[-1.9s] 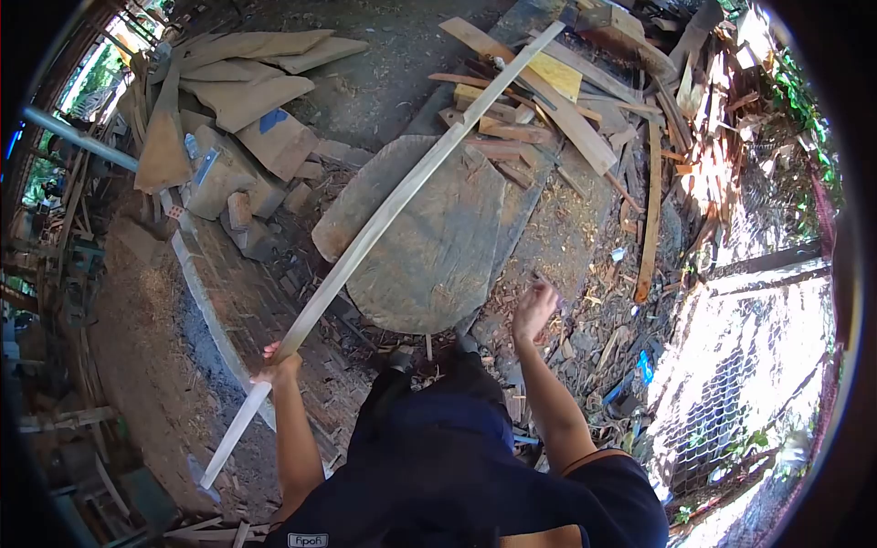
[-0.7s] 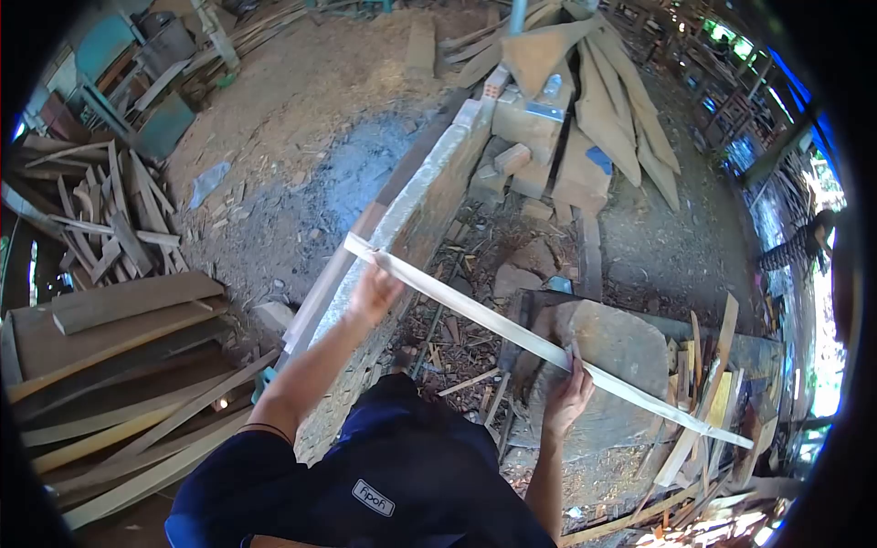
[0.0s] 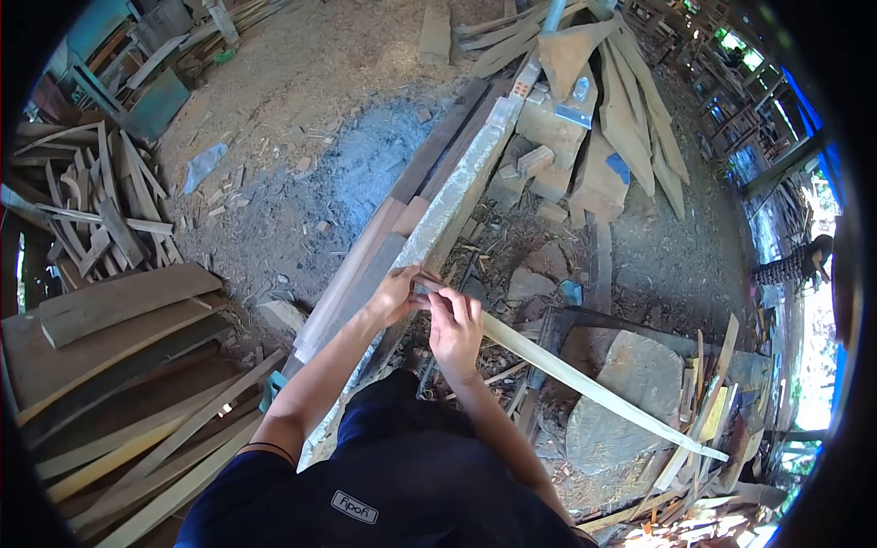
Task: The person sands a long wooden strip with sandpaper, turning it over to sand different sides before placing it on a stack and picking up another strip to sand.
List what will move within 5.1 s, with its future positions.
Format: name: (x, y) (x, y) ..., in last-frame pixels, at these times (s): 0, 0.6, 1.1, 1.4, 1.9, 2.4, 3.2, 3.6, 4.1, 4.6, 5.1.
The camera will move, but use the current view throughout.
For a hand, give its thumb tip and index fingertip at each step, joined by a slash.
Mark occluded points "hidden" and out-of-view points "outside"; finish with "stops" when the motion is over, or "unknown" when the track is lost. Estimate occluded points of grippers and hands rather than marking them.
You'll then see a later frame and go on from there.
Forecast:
long pale wooden strip: (562, 371) (566, 362) (573, 368) (585, 379) (587, 383) (545, 367) (551, 370) (548, 365) (547, 356) (548, 361) (539, 356)
folded sandpaper piece: (430, 285) (529, 331) (584, 364) (529, 343) (564, 363) (567, 378) (581, 374) (619, 398) (609, 391) (586, 377) (607, 382)
left hand: (421, 262)/(438, 277) (428, 261)/(444, 277) (441, 264)/(446, 279) (446, 266)/(445, 280) (505, 349)/(512, 328) (433, 318)/(428, 297) (517, 363)/(516, 337) (497, 346)/(505, 321) (504, 346)/(523, 321) (534, 368)/(553, 346) (538, 376)/(564, 355)
right hand: (436, 310)/(435, 295) (518, 349)/(520, 337) (577, 378)/(578, 370) (531, 371)/(526, 348) (558, 387)/(562, 370) (564, 396)/(563, 379) (572, 400)/(579, 385) (613, 411)/(615, 401) (598, 406)/(608, 396) (582, 401)/(584, 388) (597, 399)/(602, 389)

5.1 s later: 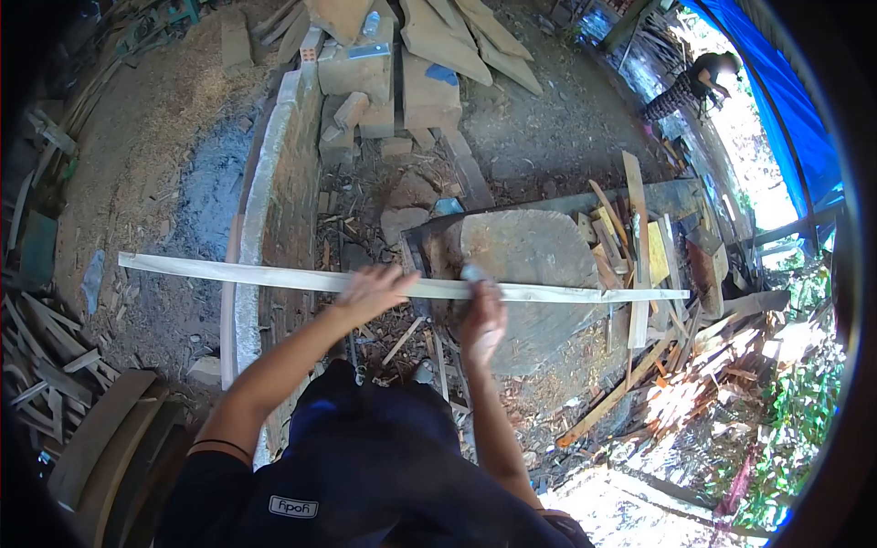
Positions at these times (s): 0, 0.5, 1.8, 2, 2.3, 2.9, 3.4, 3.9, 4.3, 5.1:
long pale wooden strip: (391, 285) (401, 281) (391, 295) (394, 296) (385, 295) (364, 291) (372, 290) (375, 300) (358, 297) (345, 297)
folded sandpaper piece: (477, 275) (473, 283) (536, 288) (511, 292) (529, 293) (546, 305) (532, 291) (549, 290) (544, 291) (498, 291)
left hand: (402, 305)/(415, 272) (379, 291)/(390, 259) (369, 311)/(388, 281) (384, 312)/(403, 282) (383, 311)/(392, 280) (312, 300)/(318, 277) (336, 297)/(351, 270) (365, 303)/(385, 282) (339, 300)/(358, 280) (387, 314)/(407, 281)
right hand: (476, 298)/(476, 285) (475, 307)/(474, 293) (531, 308)/(538, 291) (505, 310)/(510, 295) (518, 310)/(521, 296) (542, 314)/(542, 302) (524, 311)/(528, 296) (538, 309)/(540, 296) (531, 307)/(533, 292) (503, 309)/(501, 293)

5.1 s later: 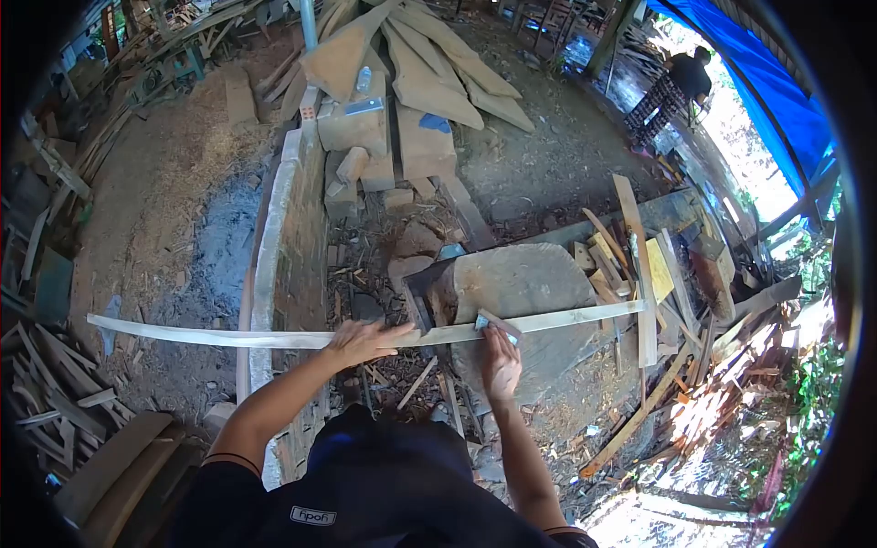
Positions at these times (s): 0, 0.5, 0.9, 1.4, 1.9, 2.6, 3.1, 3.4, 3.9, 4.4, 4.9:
long pale wooden strip: (349, 338) (357, 342) (350, 346) (354, 344) (319, 347) (310, 346) (329, 345) (313, 349) (305, 358) (305, 351) (336, 351)
folded sandpaper piece: (495, 325) (513, 321) (484, 329) (525, 312) (512, 312) (515, 312) (552, 307) (497, 320) (489, 325) (500, 323) (546, 315)
left hand: (390, 352)/(407, 321) (367, 360)/(379, 331) (355, 364)/(367, 331) (381, 359)/(403, 335) (368, 365)/(385, 335) (349, 363)/(366, 335) (398, 355)/(412, 323) (389, 360)/(406, 333) (377, 364)/(395, 339) (371, 363)/(390, 336) (407, 359)/(432, 338)
right hand: (501, 341)/(498, 326) (506, 340)/(504, 323) (486, 346)/(482, 332) (522, 330)/(519, 317) (503, 327)/(504, 315) (516, 328)/(512, 313) (551, 323)/(547, 310) (501, 337)/(493, 323) (500, 338)/(492, 327) (508, 333)/(502, 324) (538, 332)/(537, 316)

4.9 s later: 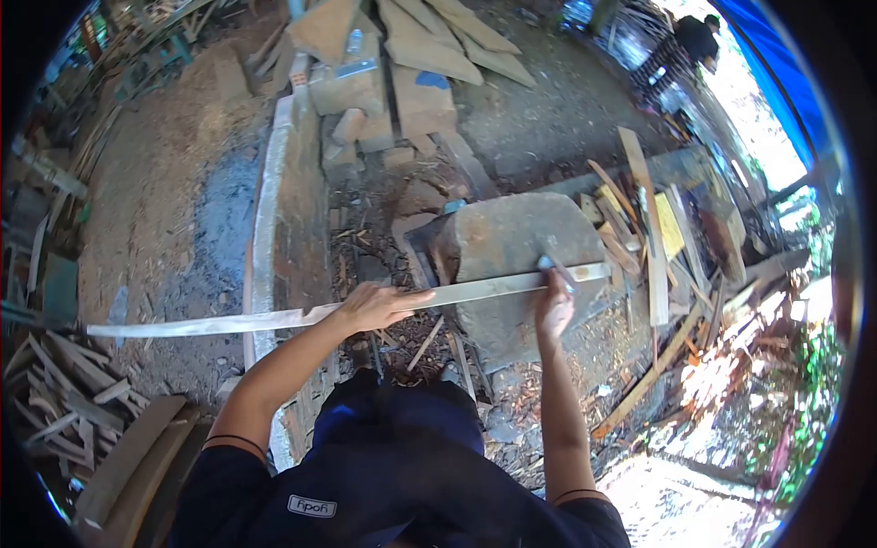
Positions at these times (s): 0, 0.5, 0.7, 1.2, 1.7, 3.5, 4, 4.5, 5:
long pale wooden strip: (336, 312) (336, 313) (333, 314) (324, 312) (309, 312) hidden (392, 249) (528, 288) (545, 291)
folded sandpaper piece: (554, 267) (543, 274) (554, 268) (583, 264) (568, 264) hidden (548, 382) (548, 382) (546, 374)
left hand: (410, 316)/(433, 292) (378, 323)/(404, 299) (370, 326)/(395, 300) (358, 324)/(381, 298) (355, 324)/(376, 298) unknown
right hand: (546, 285)/(544, 268) (532, 291)/(529, 278) (546, 283)/(542, 271) (570, 280)/(567, 270) (556, 279)/(552, 270) unknown

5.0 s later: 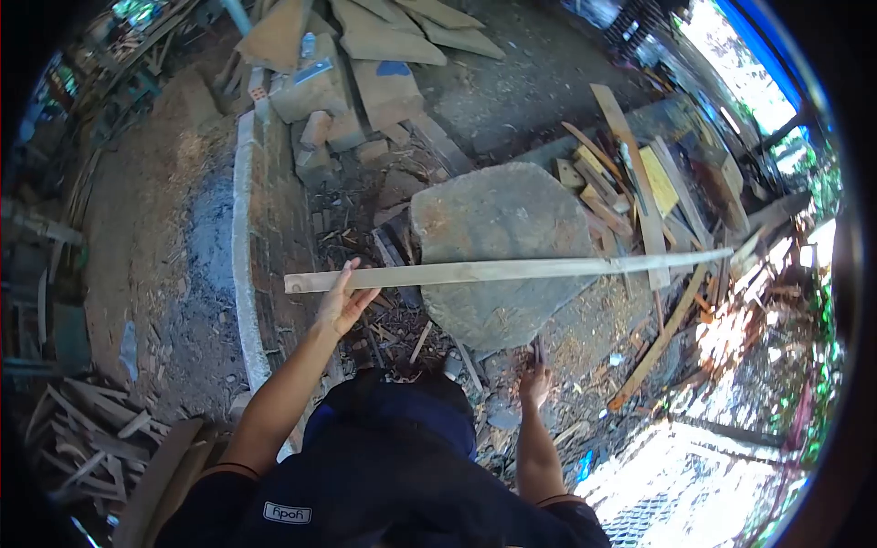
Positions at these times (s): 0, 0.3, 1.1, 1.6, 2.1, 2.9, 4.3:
long pale wooden strip: (521, 269) (513, 268) (493, 272) (486, 273) (481, 273) (455, 287) (383, 291)
folded sandpaper piece: (539, 355) (535, 354) (481, 268) (293, 287) (395, 272) (468, 281) (408, 278)
left hand: (341, 264)/(355, 260) (316, 269)/(320, 267) (292, 276)/(311, 282) (292, 280)/(314, 284) (313, 281)/(310, 257) (271, 318)/(255, 296) (344, 316)/(337, 286)
right hand: (527, 370)/(537, 363) (535, 360)/(543, 361) (509, 274)/(506, 265) (336, 299)/(322, 288) (431, 288)/(426, 274) (483, 295)/(483, 276) (442, 291)/(440, 277)

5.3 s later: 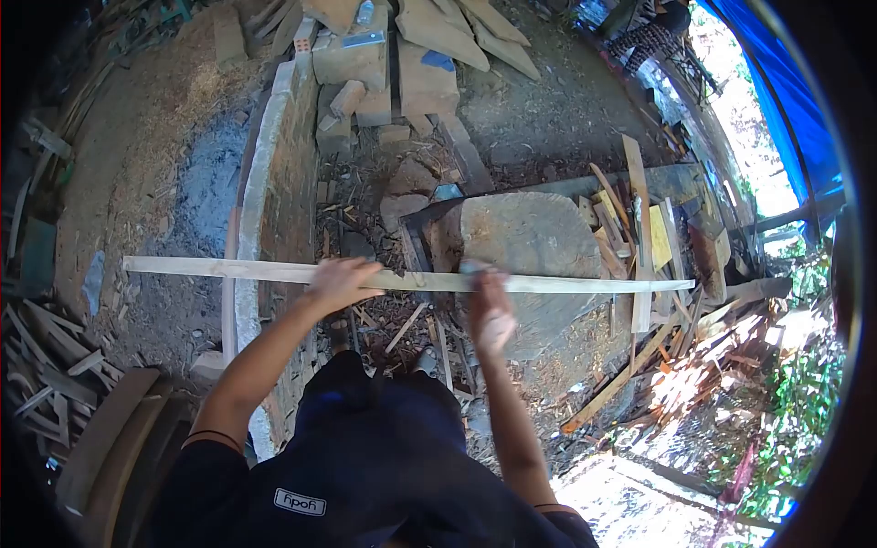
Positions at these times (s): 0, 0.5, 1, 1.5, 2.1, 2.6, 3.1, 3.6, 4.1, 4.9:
long pale wooden strip: (397, 279) (395, 277) (395, 276) (391, 270) (382, 274) (376, 276) (377, 282) (370, 284) (365, 288) (352, 290)
folded sandpaper piece: (480, 270) (511, 275) (525, 270) (532, 272) (469, 268) (510, 268) (521, 263) (536, 264) (553, 261) (487, 273)
left hand: (378, 295)/(373, 268) (372, 292)/(372, 262) (381, 290)/(383, 259) (356, 284)/(357, 252) (363, 291)/(367, 258) (369, 291)/(381, 263) (363, 300)/(382, 275) (366, 305)/(389, 281) (352, 307)/(373, 283) (377, 308)/(397, 285)
right hand: (488, 285)/(489, 272) (508, 290)/(511, 275) (525, 284)/(524, 274) (527, 286)/(530, 274) (476, 289)/(475, 274) (510, 286)/(509, 274) (519, 280)/(522, 267) (536, 281)/(536, 268) (550, 274)/(549, 264) (502, 292)/(500, 275)

